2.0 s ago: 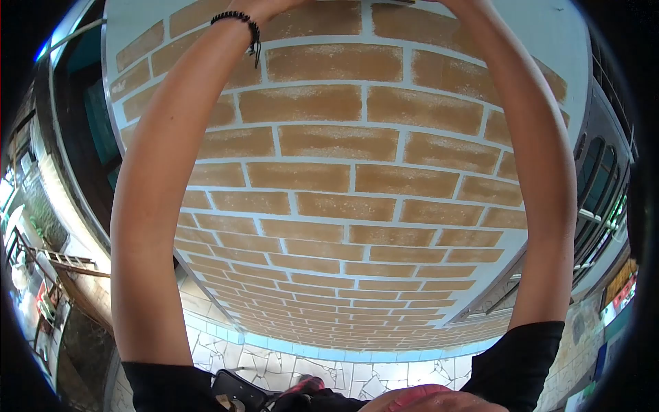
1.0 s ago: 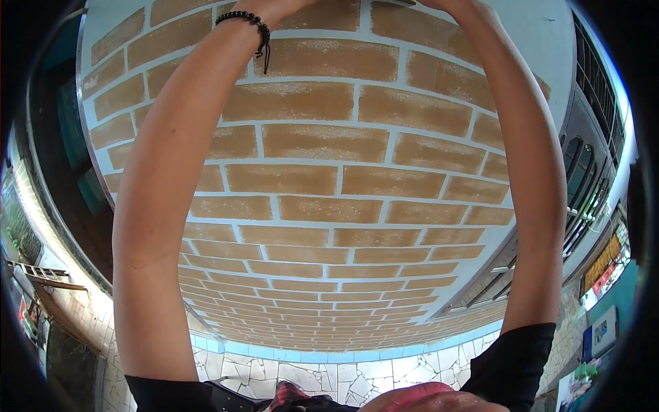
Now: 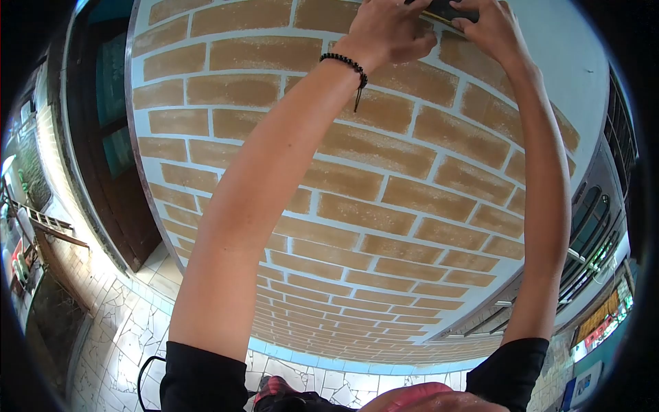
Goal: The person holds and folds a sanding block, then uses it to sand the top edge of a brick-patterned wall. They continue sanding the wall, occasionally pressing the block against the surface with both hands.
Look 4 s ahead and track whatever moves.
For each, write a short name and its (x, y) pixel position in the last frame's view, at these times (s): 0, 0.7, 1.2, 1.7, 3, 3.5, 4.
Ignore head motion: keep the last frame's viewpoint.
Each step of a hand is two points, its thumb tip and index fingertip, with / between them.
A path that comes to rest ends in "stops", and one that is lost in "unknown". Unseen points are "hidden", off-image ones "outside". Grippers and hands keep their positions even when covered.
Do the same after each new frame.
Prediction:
brown and yellow sponge block with black backing: (441, 8) (435, 4) (441, 15) (462, 33) (443, 4) hidden hidden
left hand: (428, 30)/outside (403, 33)/outside (398, 0)/outside outside outside unknown
right hand: (466, 22)/(462, 6) (464, 23)/(462, 5) (468, 24)/(463, 6) (473, 25)/(463, 5) (482, 10)/outside unknown

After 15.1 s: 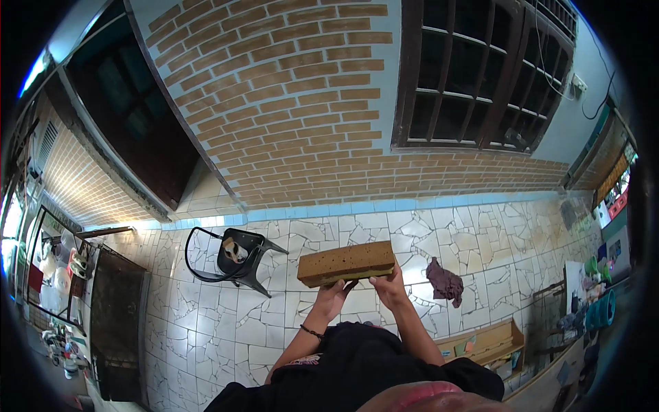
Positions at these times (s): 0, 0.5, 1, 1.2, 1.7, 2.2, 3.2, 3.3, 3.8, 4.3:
brown and yellow sponge block with black backing: (347, 264) (341, 250) (336, 251) (339, 252) (335, 253) (327, 252) (337, 254) (337, 253) (347, 257) (340, 262)
left hand: (342, 281)/(343, 267) (338, 267)/(335, 254) (333, 269)/(329, 256) (336, 269)/(331, 256) (331, 269)/(325, 257) (320, 266)/(327, 258) (334, 269)/(333, 257) (333, 270)/(333, 257) (342, 271)/(345, 259) (332, 276)/(337, 266)
right hand: (370, 282)/(379, 254) (366, 265)/(375, 239) (358, 266)/(364, 241) (361, 267)/(365, 243) (364, 269)/(370, 240) (377, 265)/(381, 241) (361, 274)/(357, 269) (362, 275)/(357, 269) (368, 279)/(363, 273) (366, 282)/(365, 285)

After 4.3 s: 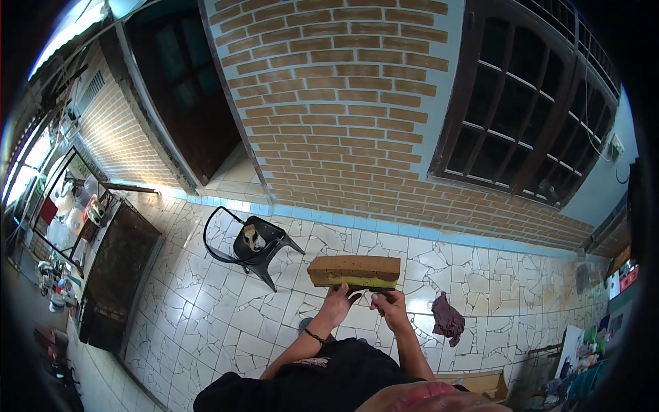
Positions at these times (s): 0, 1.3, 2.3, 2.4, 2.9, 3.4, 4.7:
brown and yellow sponge block with black backing: (354, 272) (376, 278) (360, 275) (355, 275) (337, 278) (266, 273) (216, 260)
left hand: (343, 283)/(350, 275) (367, 293)/(371, 280) (355, 290)/(357, 279) (350, 291)/(352, 280) (333, 294)/(333, 283) (260, 290)/(258, 277) (204, 272)/(207, 261)
right hand: (373, 297)/(372, 299) (381, 304)/(380, 297) (371, 292)/(371, 284) (367, 292)/(366, 286) (350, 293)/(349, 288) (283, 287)/(283, 279) (230, 277)/(229, 270)

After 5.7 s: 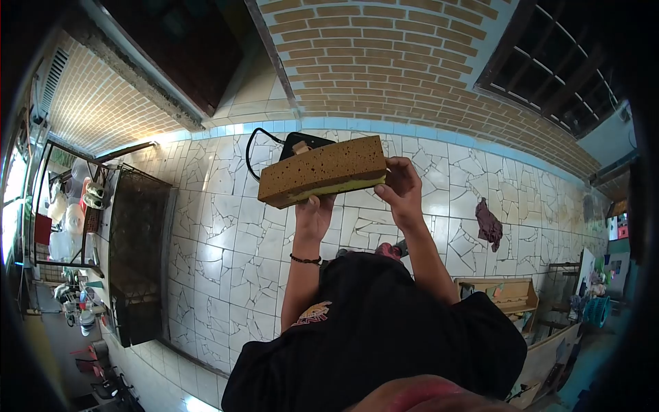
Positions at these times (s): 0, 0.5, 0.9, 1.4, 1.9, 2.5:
brown and yellow sponge block with black backing: (322, 171) (326, 170) (331, 175) (325, 178) (329, 176) (345, 182)
left hand: (310, 198)/(311, 169) (276, 197)/(301, 165) (266, 190)/(295, 158) (259, 192)/(281, 161) (261, 191)/(286, 161) (282, 195)/(304, 155)
right hand: (374, 187)/(385, 161) (373, 199)/(393, 155) (375, 204)/(387, 168) (371, 208)/(383, 173) (373, 200)/(382, 159) (381, 205)/(390, 161)

